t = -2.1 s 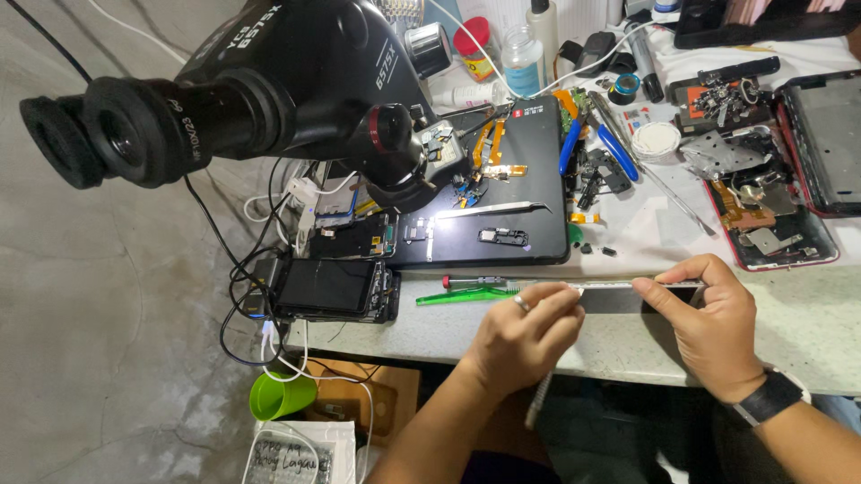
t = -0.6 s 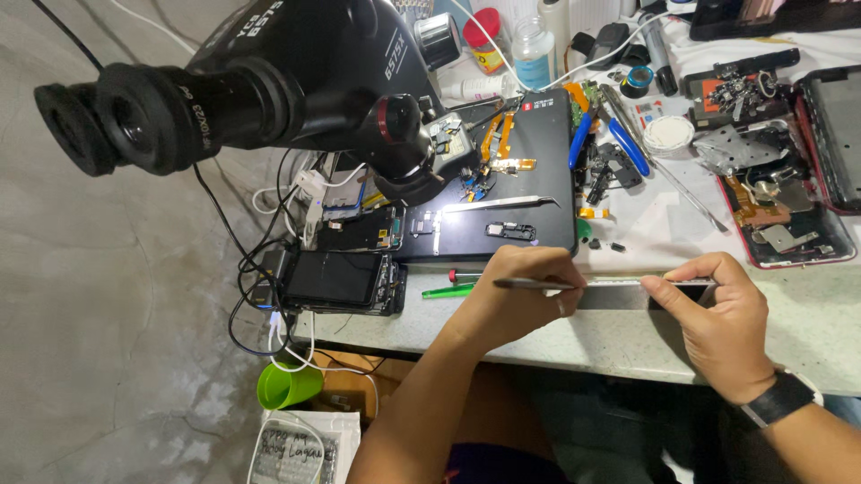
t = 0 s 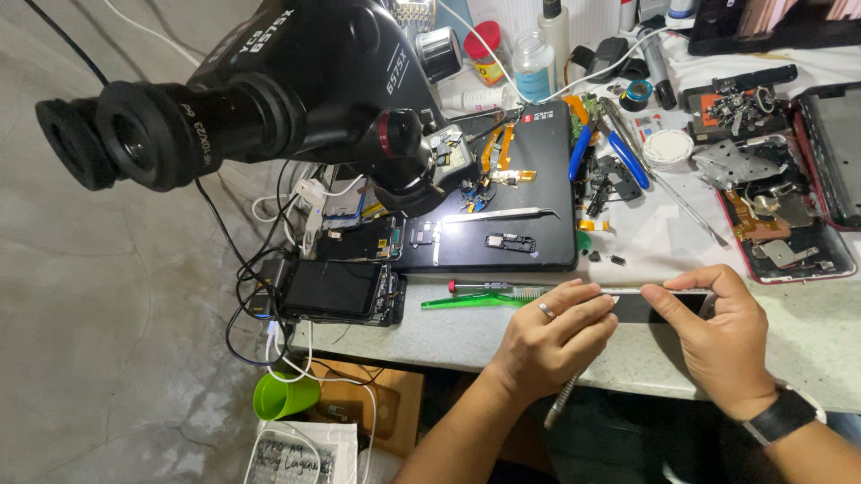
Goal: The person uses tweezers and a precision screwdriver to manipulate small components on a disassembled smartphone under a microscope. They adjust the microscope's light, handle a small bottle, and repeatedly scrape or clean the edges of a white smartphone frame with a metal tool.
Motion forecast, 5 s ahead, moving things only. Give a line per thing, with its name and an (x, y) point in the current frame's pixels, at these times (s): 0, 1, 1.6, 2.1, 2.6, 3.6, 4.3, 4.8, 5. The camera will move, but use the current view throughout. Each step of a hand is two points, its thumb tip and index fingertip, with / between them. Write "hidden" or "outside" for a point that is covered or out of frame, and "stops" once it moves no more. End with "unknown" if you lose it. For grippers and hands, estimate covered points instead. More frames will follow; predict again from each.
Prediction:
dark metal precision knife: (569, 386) (572, 342) (577, 286) (577, 298) (583, 395) (574, 262) (597, 400) (574, 278) (577, 275)
left hand: (605, 329)/(611, 318) (611, 321)/(606, 310) (612, 305)/(608, 299) (612, 313)/(609, 305) (615, 328)/(614, 323) (606, 302)/(606, 290) (621, 331)/(614, 327) (609, 305)/(608, 297) (608, 305)/(609, 298)

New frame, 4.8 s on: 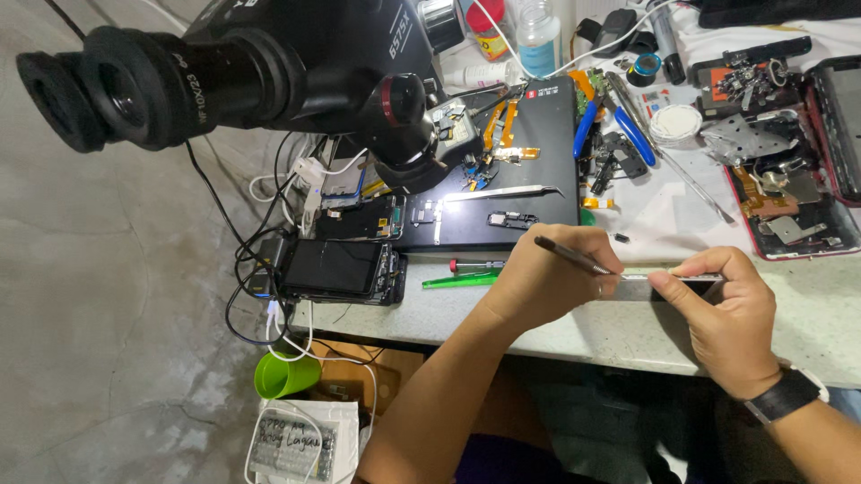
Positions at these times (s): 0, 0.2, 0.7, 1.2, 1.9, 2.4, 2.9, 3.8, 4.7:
dark metal precision knife: (579, 259) (582, 257) (581, 284) (575, 256) (575, 251) (574, 260) (571, 263) stops
silver double-ended metal spudger: (696, 186) (696, 186) (696, 186) (696, 186) (696, 186) (691, 185) (736, 177) (733, 168) hidden
left hand: (614, 287)/(613, 279) (613, 288)/(615, 280) (616, 299)/(613, 285) (615, 291)/(610, 283) (615, 288)/(609, 281) (611, 295)/(607, 286) (607, 300)/(606, 289) stops
right hand: (659, 279)/(682, 273) (661, 282)/(684, 275) (665, 284)/(679, 278) (661, 285)/(677, 277) (671, 281)/(696, 255) (698, 211)/(722, 202) (723, 176)/(734, 183) (723, 154)/(734, 146) (833, 140)/(842, 121)

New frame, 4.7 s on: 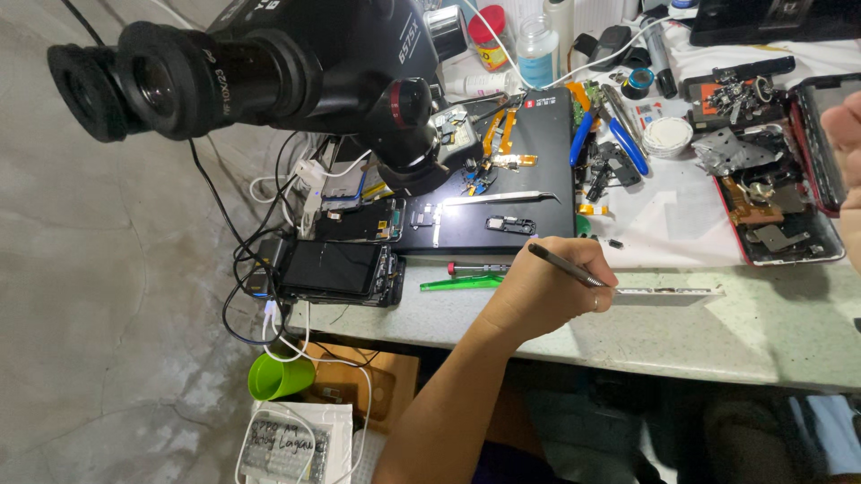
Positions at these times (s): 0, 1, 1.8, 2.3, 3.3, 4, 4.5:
silver double-ended metal spudger: hidden (736, 302) (742, 284) (734, 304) (725, 352) (713, 358) (713, 363)
right hand: (819, 148)/(827, 131) (684, 293)/(687, 284) (697, 276)/(701, 282) (670, 301)/(680, 301) (666, 336)/(675, 320) (661, 344)/(666, 322) (660, 349)/(664, 328)

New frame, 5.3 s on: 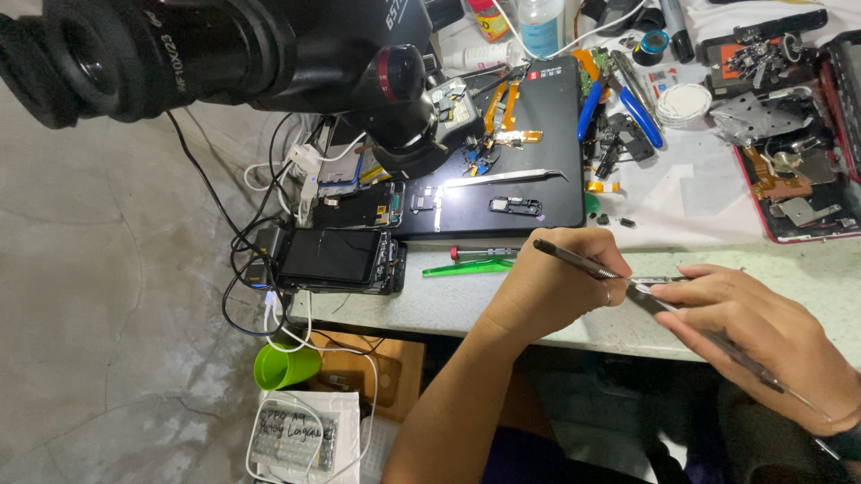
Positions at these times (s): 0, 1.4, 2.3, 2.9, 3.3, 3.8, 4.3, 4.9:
white smartphone frame: (657, 281) (643, 277) (645, 274) (651, 277) (652, 277) (643, 266) (638, 268) (644, 260)
dark metal precision knife: (581, 262) (589, 374) (599, 366) (603, 381) (587, 328) (513, 314) (515, 298) (505, 296)
silver double-ended metal spudger: (735, 352) (747, 321) (732, 327) (730, 332) (735, 330) (748, 283) (643, 311) (676, 251)
left hand: (624, 293)/(619, 282) (620, 325)/(625, 313) (624, 321)/(629, 310) (632, 318)/(620, 320) (622, 309)/(619, 298) (570, 292)/(558, 292) (553, 290)/(552, 269) (543, 285)/(538, 274)
right hand: (673, 333)/(678, 312) (669, 306)/(684, 300) (671, 315)/(683, 303) (668, 319)/(677, 306) (670, 318)/(678, 304) (729, 278)/(709, 251) (664, 314)/(640, 289) (677, 266)/(661, 232)

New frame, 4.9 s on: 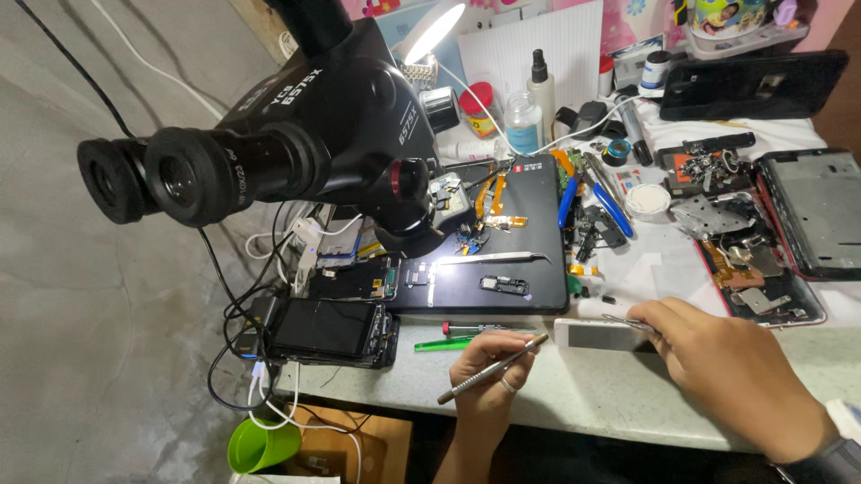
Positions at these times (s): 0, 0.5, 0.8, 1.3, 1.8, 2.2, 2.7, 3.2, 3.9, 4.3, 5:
dark metal precision knife: (494, 368) (559, 399) (562, 406) (562, 407) (570, 408) (575, 407) (571, 407) (565, 397) (549, 329) (591, 425) (560, 318)
left hand: (529, 358)/(523, 347) (584, 360)/(584, 356) (586, 372)/(588, 367) (589, 374)/(589, 366) (593, 372)/(596, 363) (596, 367)/(600, 359) (593, 357)/(599, 354) (601, 350)/(597, 349) (595, 334)/(587, 328) (601, 368)/(606, 362) (595, 329)/(585, 322)
right hand: (648, 341)/(632, 309) (648, 349)/(632, 319) (651, 349)/(635, 321) (634, 345)/(628, 319) (632, 341)/(626, 318) (636, 341)/(628, 320) (636, 340)/(630, 319) (634, 340)/(630, 321) (632, 345)/(636, 330) stops

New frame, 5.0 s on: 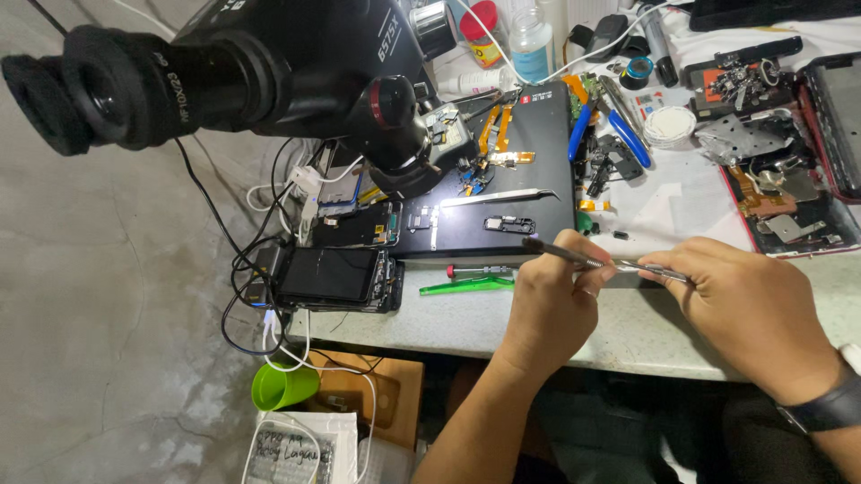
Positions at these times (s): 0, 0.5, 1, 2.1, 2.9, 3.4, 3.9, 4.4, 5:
dark metal precision knife: (570, 255) (566, 255) (566, 257) (568, 254) (585, 360) (574, 305) (570, 247) (549, 329) (576, 358)
silver double-ended metal spudger: (675, 276) (697, 242) (731, 241) (730, 255) (736, 256) (740, 262) (738, 256) (748, 245) (754, 245)
left hand: (608, 267)/(598, 258) (606, 266)/(594, 259) (606, 265)/(593, 260) (607, 269)/(594, 260) (605, 299)/(611, 296) (599, 285)/(601, 284) (598, 265)/(593, 258) (599, 292)/(594, 289) (606, 302)/(612, 303)
right hand: (647, 281)/(650, 268) (694, 236)/(676, 244) (688, 243)/(679, 247) (675, 262)/(679, 263) (678, 260)/(686, 261) (675, 264)/(680, 264) (677, 262)/(682, 260) (698, 240)/(705, 240) (695, 239)/(707, 238)

